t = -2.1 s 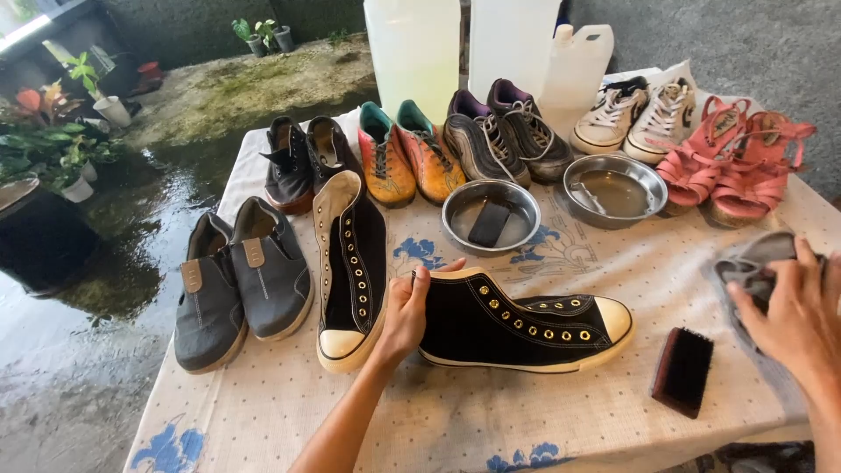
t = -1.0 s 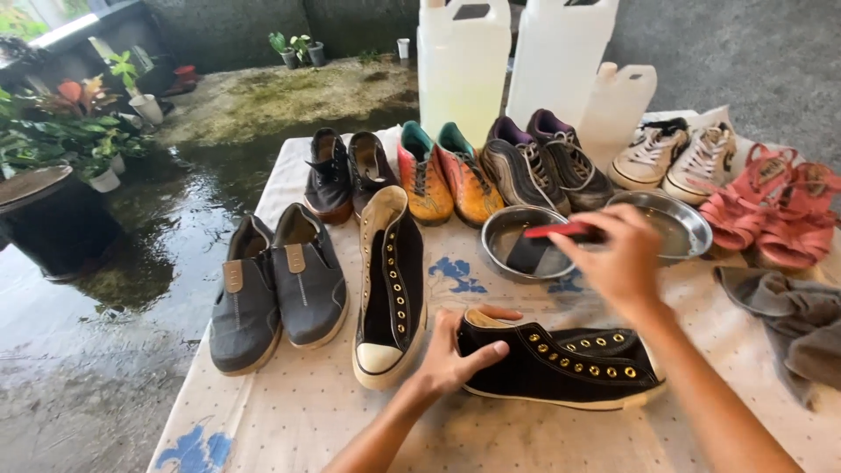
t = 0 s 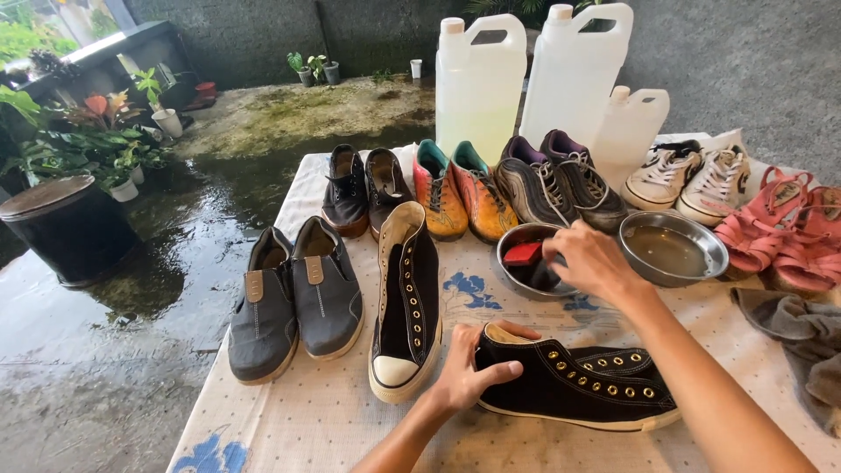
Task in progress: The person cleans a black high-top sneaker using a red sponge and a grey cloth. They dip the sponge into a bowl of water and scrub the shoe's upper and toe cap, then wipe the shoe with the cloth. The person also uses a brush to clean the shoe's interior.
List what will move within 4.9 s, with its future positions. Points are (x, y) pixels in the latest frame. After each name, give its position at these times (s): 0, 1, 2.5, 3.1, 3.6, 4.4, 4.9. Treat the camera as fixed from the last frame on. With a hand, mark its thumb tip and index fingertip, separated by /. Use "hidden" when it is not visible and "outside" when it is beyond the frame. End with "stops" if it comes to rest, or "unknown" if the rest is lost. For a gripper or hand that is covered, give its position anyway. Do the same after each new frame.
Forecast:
red brush with black bristles: (524, 255) (526, 260) (524, 263) (520, 263) (534, 233) (550, 232) (557, 228)
left hand: (519, 365)/(536, 340) (516, 365)/(536, 341) (507, 367)/(535, 343) (507, 368)/(538, 344) (507, 367)/(537, 344) (481, 330)/(527, 316) (490, 327)/(490, 353)
right hand: (553, 263)/(550, 264) (551, 256)/(523, 253) (546, 240)/(510, 239) (539, 239)/(536, 249) (552, 250)/(545, 235) (557, 254)/(564, 216) (557, 249)/(567, 215)

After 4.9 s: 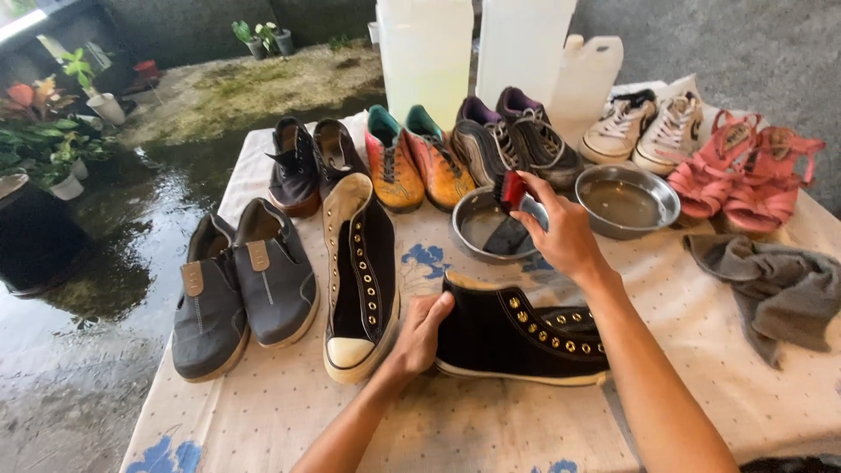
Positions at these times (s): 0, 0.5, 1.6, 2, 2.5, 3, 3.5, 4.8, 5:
red brush with black bristles: (510, 191) (505, 195) (507, 201) (506, 201) (501, 203) (498, 198) (492, 205) (515, 112) (492, 158)
left hand: (446, 298)/(448, 325) (462, 288)/(463, 310) (501, 320)/(476, 313) (479, 316)/(461, 327) (503, 328)/(477, 318) (490, 330)/(485, 300) (487, 332)/(484, 298) (488, 334)/(486, 297) (493, 336)/(480, 316)
right hand: (509, 213)/(516, 176) (506, 218)/(511, 180) (510, 221)/(510, 183) (512, 220)/(511, 183) (510, 221)/(502, 187) (507, 222)/(497, 176) (530, 208)/(472, 203) (547, 174)/(495, 123) (485, 165)/(506, 157)

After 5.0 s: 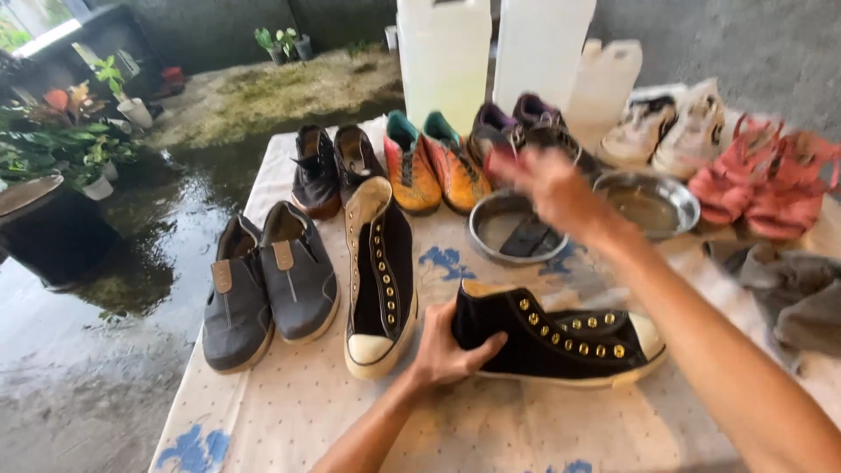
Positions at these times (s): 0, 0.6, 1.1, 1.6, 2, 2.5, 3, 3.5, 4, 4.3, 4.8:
red brush with black bristles: (507, 163) (514, 204) (507, 173) (525, 193) (521, 199) (525, 195) (517, 198) (530, 184) (534, 194) (608, 147) (662, 193)
left hand: (507, 334)/(494, 315) (516, 330)/(490, 320) (516, 329)/(491, 320) (505, 333)/(502, 306) (502, 332)/(498, 303) (493, 321)/(466, 273) (489, 315)/(484, 289) (502, 332)/(482, 291) (488, 314)/(469, 270) (492, 322)/(495, 310) (491, 322)/(493, 312)
right hand: (500, 170)/(520, 162) (527, 221)/(502, 203) (523, 193)/(502, 164) (527, 190)/(510, 156) (529, 196)/(509, 172) (514, 217)/(524, 166) (495, 215)/(509, 189) (508, 199)/(523, 174) (512, 213)/(524, 194) (579, 163)/(603, 137) (641, 213)/(658, 188)

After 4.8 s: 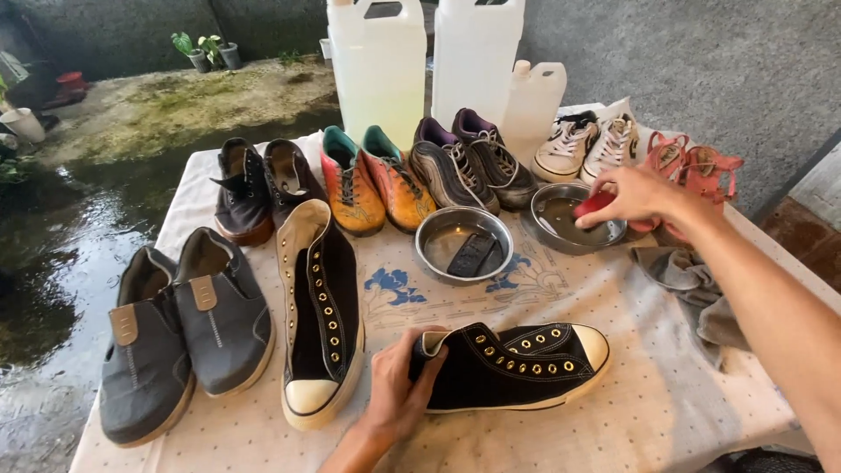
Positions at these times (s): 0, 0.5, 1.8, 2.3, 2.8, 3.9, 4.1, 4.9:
red brush with black bristles: (594, 206) (583, 217) (583, 202) (601, 155) (581, 184) (584, 183) (624, 119) (599, 146)
right hand: (577, 226)/(590, 201) (568, 237)/(588, 215) (568, 218)/(591, 197) (579, 169)/(595, 158) (556, 192)/(585, 182) (562, 192)/(589, 186) (599, 123)/(612, 121) (585, 150)/(591, 139)

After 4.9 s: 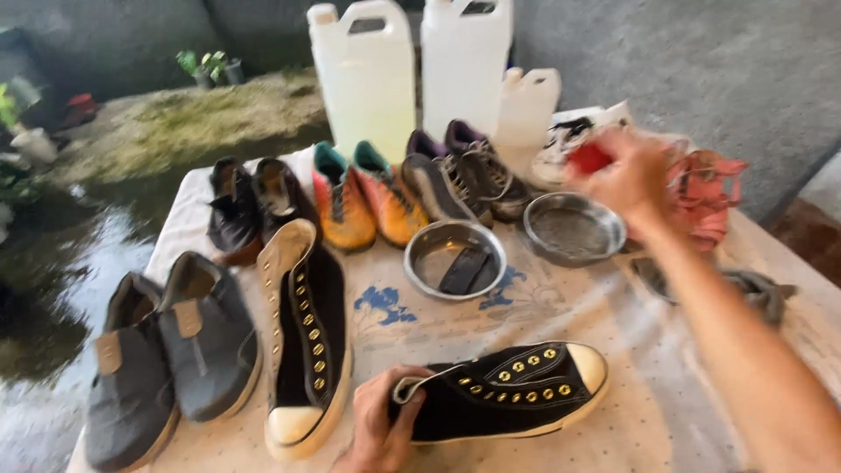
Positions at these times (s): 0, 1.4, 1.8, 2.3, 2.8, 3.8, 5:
black high-top sneaker: (497, 395) (500, 401) (500, 397) (501, 396) (497, 400) (498, 405) (483, 415)
red brush with black bristles: (589, 159) (586, 194) (576, 196) (581, 200) (612, 170) (578, 217) (636, 221)
left hand: (423, 389)/(428, 378) (426, 395)/(428, 387) (427, 393)/(431, 385) (427, 394)/(431, 387) (426, 394)/(430, 388) (434, 398)/(436, 395) (541, 331)/(534, 315)
right hand: (574, 163)/(580, 151) (562, 201)/(573, 192) (560, 203)/(564, 193) (560, 205)/(583, 207) (588, 173)/(598, 164) (565, 226)/(588, 224) (695, 212)/(640, 209)

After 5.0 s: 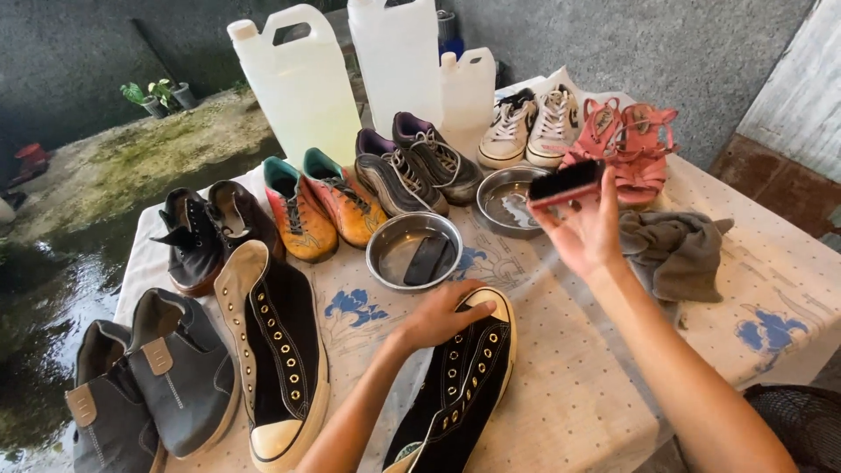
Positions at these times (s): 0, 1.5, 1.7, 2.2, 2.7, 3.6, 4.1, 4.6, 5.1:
black high-top sneaker: (457, 392) (479, 417) (482, 419) (484, 404) (472, 371) (486, 400) (478, 401) (464, 375) (473, 374)
red brush with black bristles: (566, 184) (593, 218) (597, 219) (604, 216) (602, 220) (593, 227) (581, 230) (549, 303) (590, 83)
left hand: (496, 304)/(491, 289) (393, 424)/(366, 422) (402, 415)/(371, 405) (504, 433)/(470, 400) (481, 343)/(473, 367) (461, 363)/(459, 333) (466, 463)/(447, 346) (432, 375)/(443, 340) (441, 375)/(463, 346)
right hand: (614, 167)/(570, 171) (647, 210)/(589, 194) (649, 210)/(591, 193) (659, 210)/(594, 192) (657, 210)/(597, 193) (640, 220)/(590, 187) (627, 222)/(574, 205) (591, 330)/(541, 272) (590, 99)/(589, 67)

